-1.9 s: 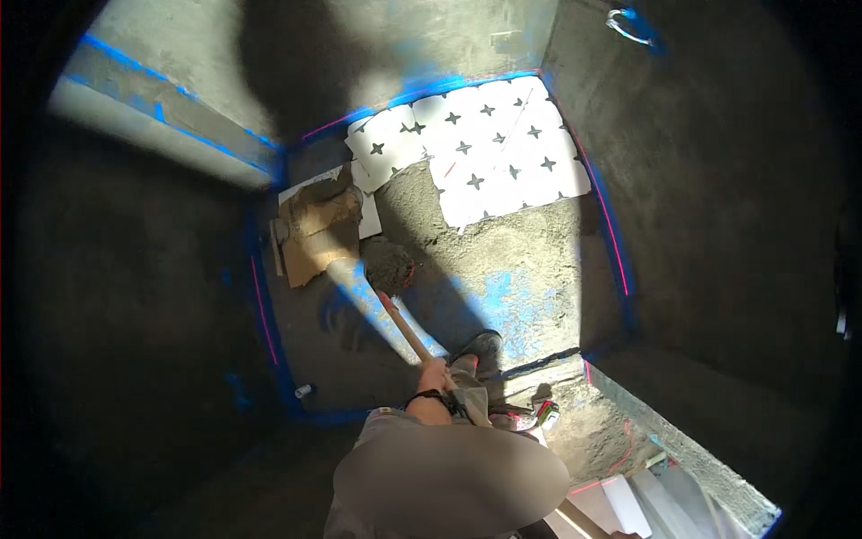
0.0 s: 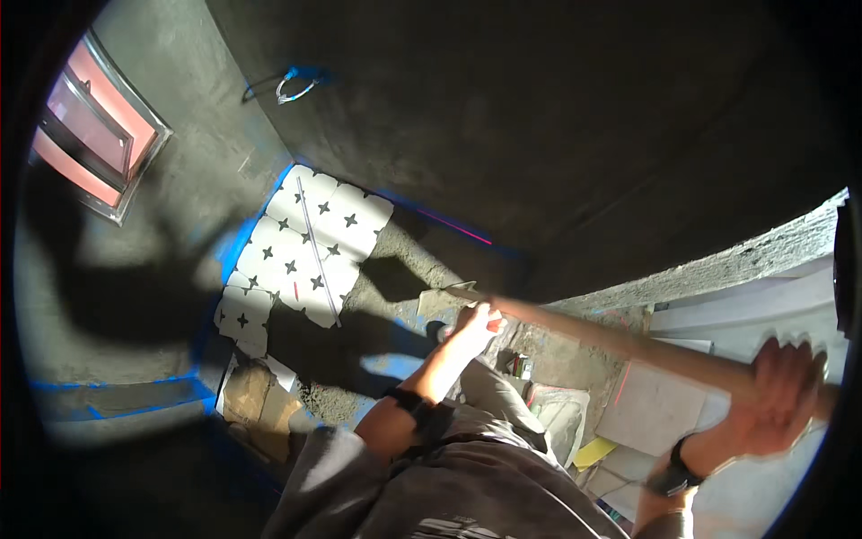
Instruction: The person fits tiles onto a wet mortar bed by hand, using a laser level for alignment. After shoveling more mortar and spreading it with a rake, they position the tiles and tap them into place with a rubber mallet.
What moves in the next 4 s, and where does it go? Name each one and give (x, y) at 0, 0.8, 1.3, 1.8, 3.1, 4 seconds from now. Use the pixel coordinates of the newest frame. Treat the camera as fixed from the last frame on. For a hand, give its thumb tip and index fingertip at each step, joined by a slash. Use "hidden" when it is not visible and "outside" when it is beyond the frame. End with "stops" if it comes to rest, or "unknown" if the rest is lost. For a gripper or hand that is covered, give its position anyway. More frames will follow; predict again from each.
long-handled shovel: (572, 327) (585, 238) stops
left hand: (511, 310)/(511, 314) (417, 514)/(420, 516) (354, 520)/(357, 521) (284, 469)/(287, 470) (289, 383)/(285, 387) (665, 284)/(672, 270)
right hand: (798, 404)/(815, 347) (614, 209)/(622, 210) (441, 378)/(447, 371) (461, 438)/(466, 446) (447, 485)/(445, 486) (542, 460)/(538, 459)

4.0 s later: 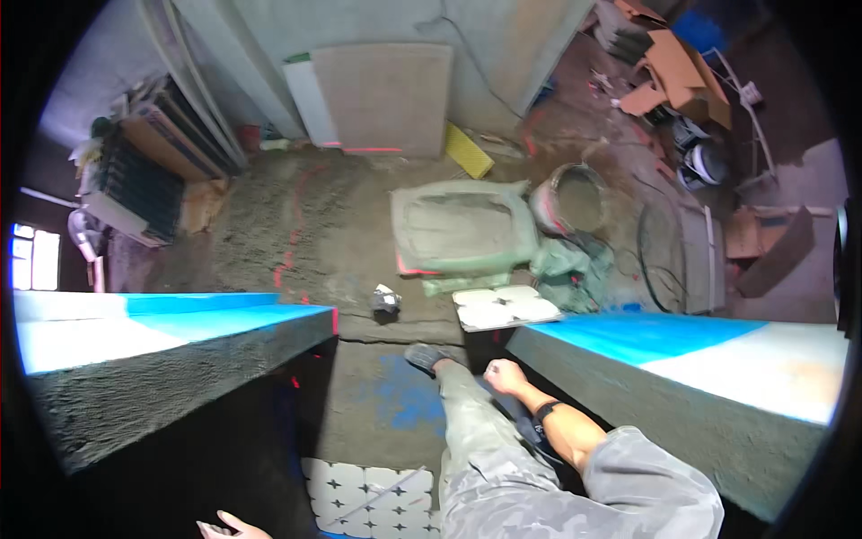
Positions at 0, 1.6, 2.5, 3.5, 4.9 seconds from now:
fan-shaped wire hand rake: hidden hidden (603, 373) (619, 525) (520, 517)
right hand: (487, 374)/(487, 374) (480, 524)/(478, 525) (494, 532)/(486, 531) outside (534, 521)/(540, 521)

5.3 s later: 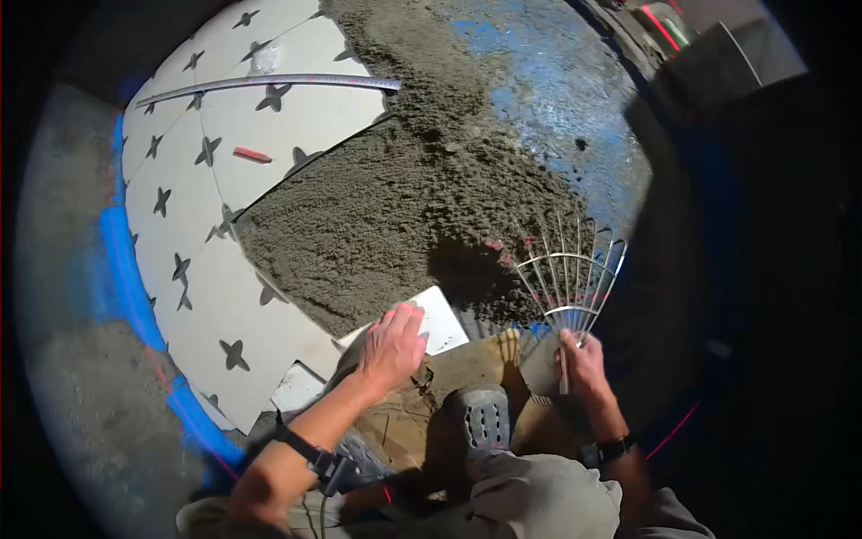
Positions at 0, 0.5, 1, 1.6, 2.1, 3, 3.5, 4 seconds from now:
fan-shaped wire hand rake: (571, 287) (562, 289) (577, 329) (562, 331) (529, 214) (483, 182) (526, 246) (595, 300)
left hand: (419, 340)/(410, 315) (457, 319)/(439, 286) (471, 329)/(457, 291) (471, 309)/(448, 269) (474, 295)/(454, 253) (461, 295)/(443, 256) (414, 298)/(396, 269) (446, 334)/(432, 324)
right hand: (561, 332)/(561, 346) (559, 337)/(561, 352) (572, 370)/(575, 386) (557, 376)/(562, 385) (532, 267)/(538, 287) (488, 234)/(493, 254) (539, 304)/(548, 315) (594, 353)/(598, 365)

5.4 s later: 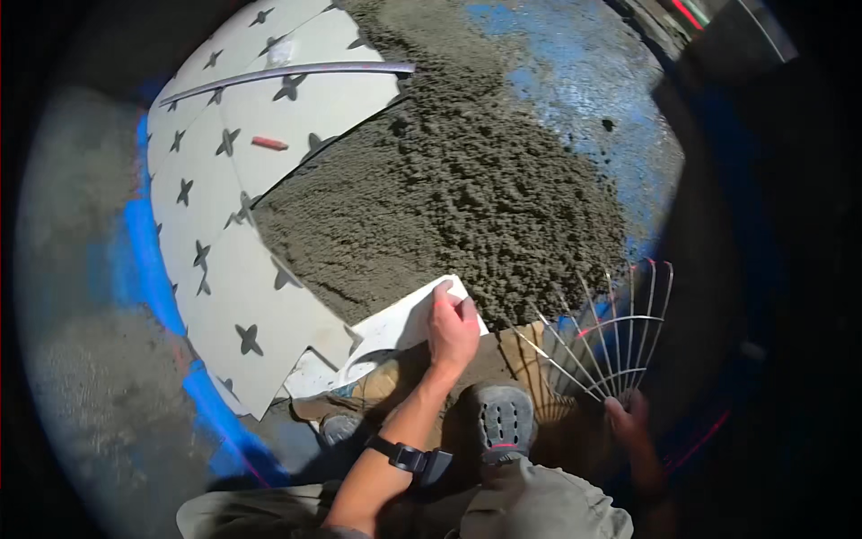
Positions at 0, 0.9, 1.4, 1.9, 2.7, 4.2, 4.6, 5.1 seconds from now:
fan-shaped wire hand rake: (609, 344) (603, 283) (531, 233) (508, 287) (403, 198) (649, 313) (692, 334) (718, 441)
left hand: (468, 300)/(452, 283) (461, 318)/(450, 297) (435, 321)/(420, 303) (417, 328)/(404, 311) (400, 330)/(386, 313) (527, 326)/(516, 285) (498, 292)/(504, 264) (174, 241)/(181, 232)
right hand: (612, 399)/(617, 408) (599, 340)/(605, 350) (550, 294)/(560, 316) (521, 349)/(532, 364) (441, 254)/(457, 263) (644, 371)/(650, 380) (692, 399)/(697, 394) (727, 459)/(725, 462)

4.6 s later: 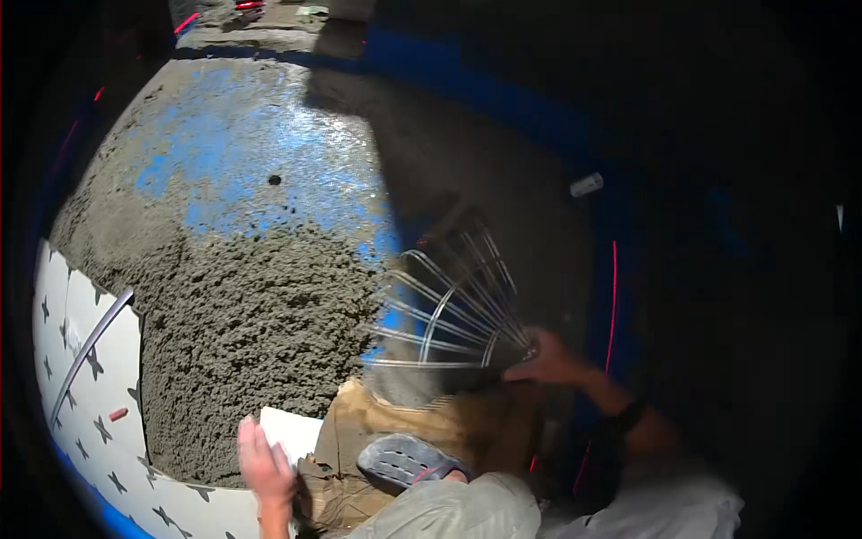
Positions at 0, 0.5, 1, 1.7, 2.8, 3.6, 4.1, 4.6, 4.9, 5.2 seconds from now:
fan-shaped wire hand rake: (455, 317) (620, 310) hidden hidden hidden hidden hidden hidden hidden hidden
notched white tile with star pattern: (195, 519) (195, 519) outside outside (207, 448) (209, 448) (215, 448) (215, 451) (212, 446) (207, 449)
left hand: (274, 447)/(258, 429) outside outside outside (210, 526)/(217, 525) (206, 525)/(215, 526) (210, 527)/(218, 529) (207, 532)/(215, 536) (209, 527)/(206, 529) (232, 515)/(202, 506)
right hand: (509, 366)/(518, 349) (642, 323)/(644, 324) (331, 467)/(343, 463) outside/(236, 532) (225, 404)/(239, 401) (222, 403)/(236, 401) (221, 409)/(235, 406) (222, 416)/(240, 418) (221, 410)/(233, 408) (238, 413)/(242, 405)

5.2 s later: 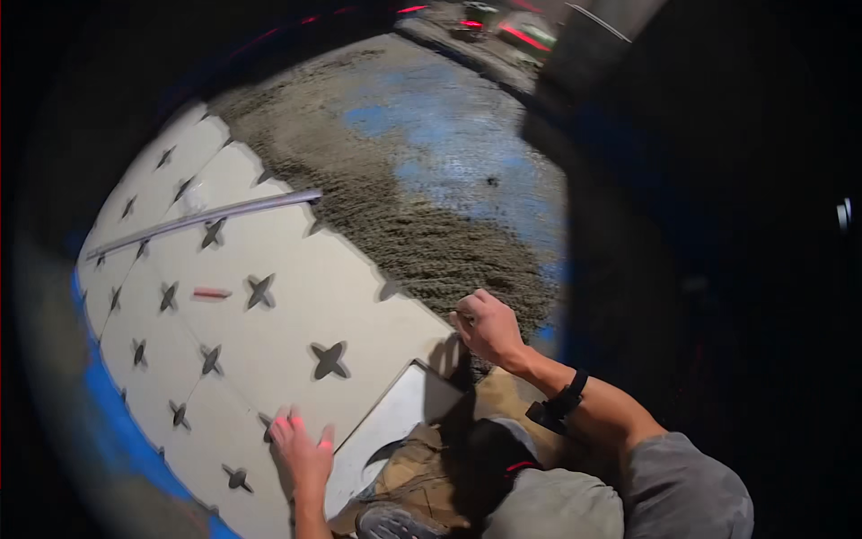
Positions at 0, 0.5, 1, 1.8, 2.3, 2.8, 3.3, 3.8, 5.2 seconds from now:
round rubber mallet with wooden handle: hidden (609, 488) (630, 517) (464, 331) (367, 342) (373, 340) (372, 349) (369, 357) (277, 364)
left hand: (328, 433)/(294, 408) (330, 423)/(319, 399) (318, 432)/(305, 411) (343, 439)/(297, 404) (355, 427)/(307, 394) (394, 423)/(382, 408) (397, 429)/(384, 412) (396, 437)/(379, 419) (233, 391)/(208, 370)
right hand: (456, 317)/(463, 312) (621, 504)/(623, 501) (596, 535)/(597, 527) (498, 395)/(501, 369) (415, 376)/(405, 352) (445, 374)/(423, 347) (443, 384)/(423, 360) (440, 395)/(418, 371) (335, 402)/(315, 375)

